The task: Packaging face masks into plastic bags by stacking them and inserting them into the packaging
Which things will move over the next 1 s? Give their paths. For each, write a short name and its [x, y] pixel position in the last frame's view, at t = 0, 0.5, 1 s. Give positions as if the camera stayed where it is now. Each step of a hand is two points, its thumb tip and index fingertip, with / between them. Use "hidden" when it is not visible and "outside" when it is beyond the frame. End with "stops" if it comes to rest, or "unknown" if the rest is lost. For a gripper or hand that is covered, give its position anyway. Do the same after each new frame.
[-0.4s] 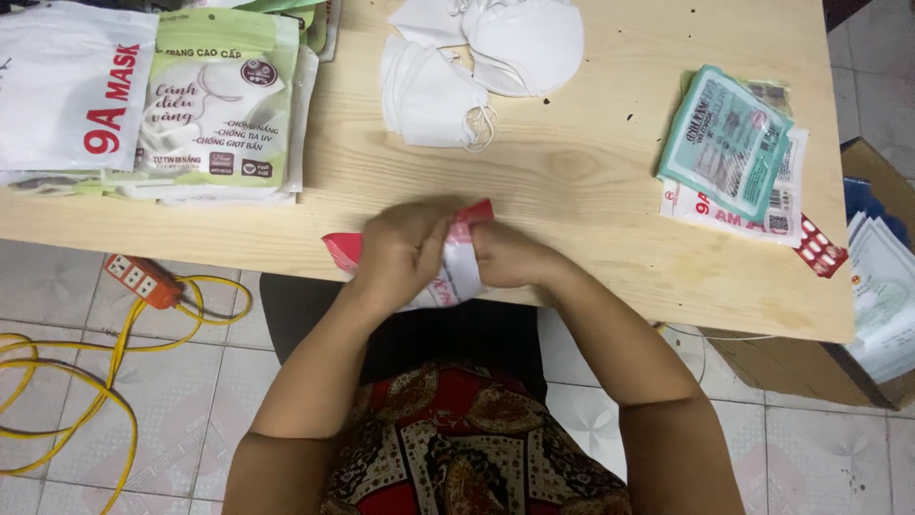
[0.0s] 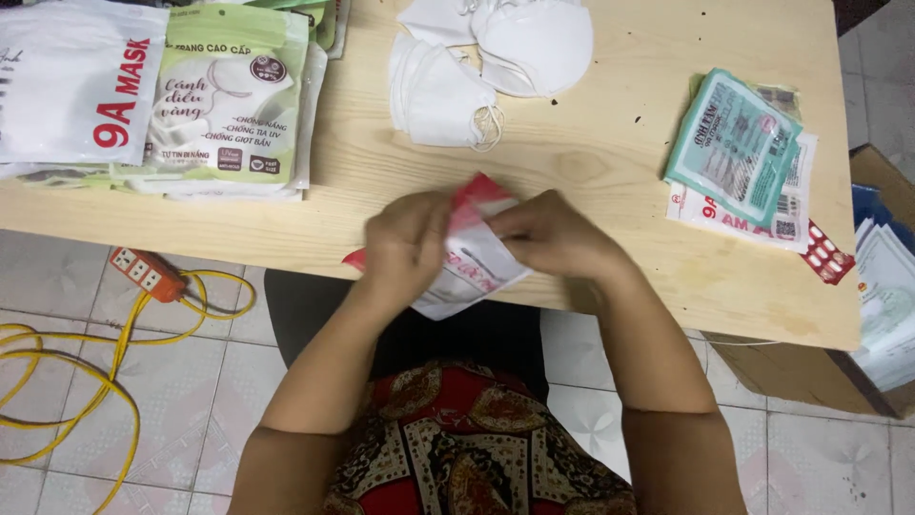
red and white mask bag: [460, 255] [460, 211] [469, 206]
left hand: [443, 199]/[454, 202] [379, 171]/[394, 171] [434, 239]/[421, 198]
right hand: [499, 241]/[473, 221] [501, 242]/[536, 146] [531, 173]/[532, 167]

